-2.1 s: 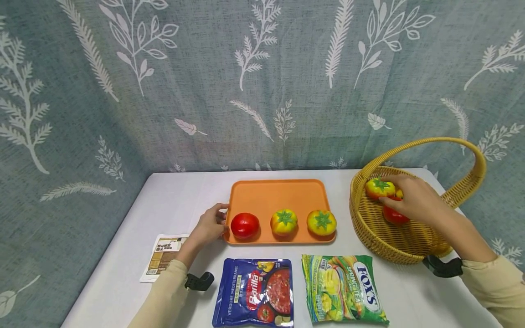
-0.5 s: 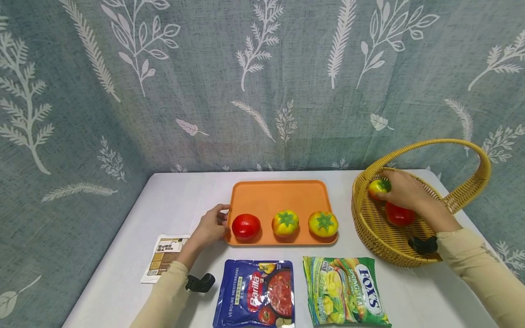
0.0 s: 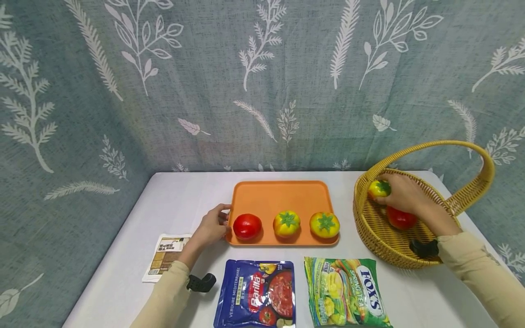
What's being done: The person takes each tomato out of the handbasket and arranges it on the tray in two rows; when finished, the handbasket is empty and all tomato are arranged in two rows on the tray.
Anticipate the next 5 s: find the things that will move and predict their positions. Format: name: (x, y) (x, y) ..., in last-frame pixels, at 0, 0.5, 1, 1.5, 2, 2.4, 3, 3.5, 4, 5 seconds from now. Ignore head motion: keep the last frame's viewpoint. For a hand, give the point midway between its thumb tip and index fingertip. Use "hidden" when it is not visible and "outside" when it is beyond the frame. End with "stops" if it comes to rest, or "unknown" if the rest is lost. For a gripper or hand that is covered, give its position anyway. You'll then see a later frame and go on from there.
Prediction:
yellow-green tomato: (379, 190) (381, 189) (390, 189) (396, 195) (400, 206) (393, 211) (362, 208) (328, 201) (299, 194) (269, 187)
right hand: (368, 188) (370, 188) (376, 187) (381, 194) (384, 204) (379, 211) (349, 209) (316, 203) (287, 195) (258, 189)

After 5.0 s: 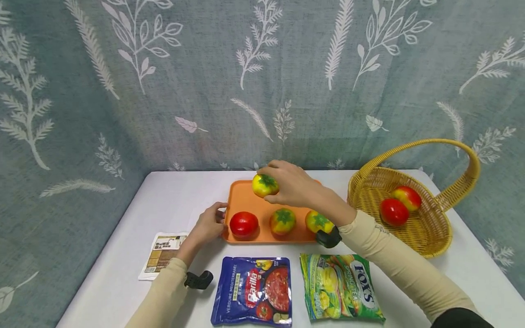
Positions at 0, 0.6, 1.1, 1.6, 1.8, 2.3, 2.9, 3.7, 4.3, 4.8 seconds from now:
yellow-green tomato: (266, 185) (249, 189) (246, 188) (245, 192) (244, 193) (246, 192) (251, 192) stops
right hand: (255, 186) (239, 190) (236, 189) (235, 192) (235, 194) (235, 191) (242, 193) (278, 203) (329, 212) (359, 210)

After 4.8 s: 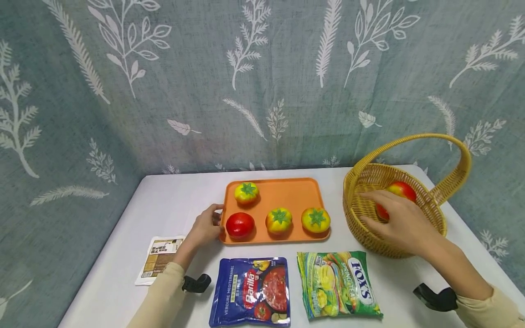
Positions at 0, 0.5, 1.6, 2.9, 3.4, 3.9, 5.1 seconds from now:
yellow-green tomato with red underside: (402, 192) (402, 192) (402, 192) (381, 201) (378, 201) (373, 204) (341, 200)
right hand: (354, 206) (364, 202) (369, 206) (367, 201) (367, 201) (362, 204) (331, 202)

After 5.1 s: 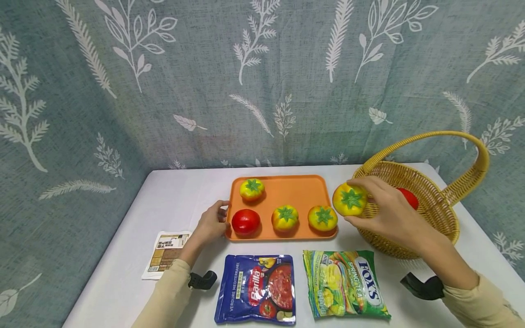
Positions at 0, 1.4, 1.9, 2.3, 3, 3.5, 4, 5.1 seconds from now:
yellow-green tomato with red underside: (350, 200) (310, 186) (301, 183) (295, 184) (284, 186) (280, 188) (283, 188) (284, 188)
right hand: (340, 201) (301, 187) (291, 182) (283, 184) (273, 186) (270, 188) (272, 186) (302, 197)

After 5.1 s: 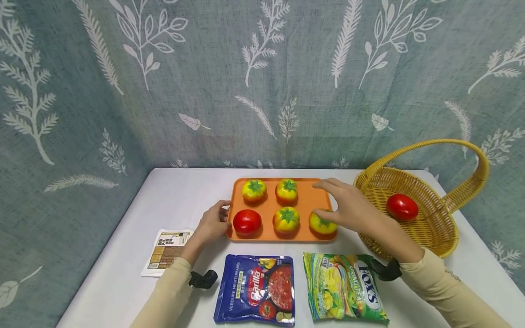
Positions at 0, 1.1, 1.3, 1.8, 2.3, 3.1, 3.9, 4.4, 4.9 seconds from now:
right hand: (305, 199) (337, 217) (343, 218) (365, 214) (378, 209) (389, 203) (385, 205) (387, 206) (390, 204)

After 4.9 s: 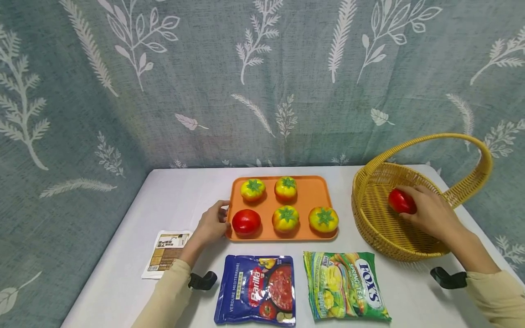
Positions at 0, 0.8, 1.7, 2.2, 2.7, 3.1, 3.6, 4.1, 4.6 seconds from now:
red tomato: (402, 201) (401, 203) (369, 211) (341, 203) (323, 189) (316, 184) (311, 184) (312, 187) (313, 189)
right hand: (390, 201) (388, 204) (355, 214) (330, 207) (312, 192) (306, 184) (302, 185) (303, 188) (303, 190)

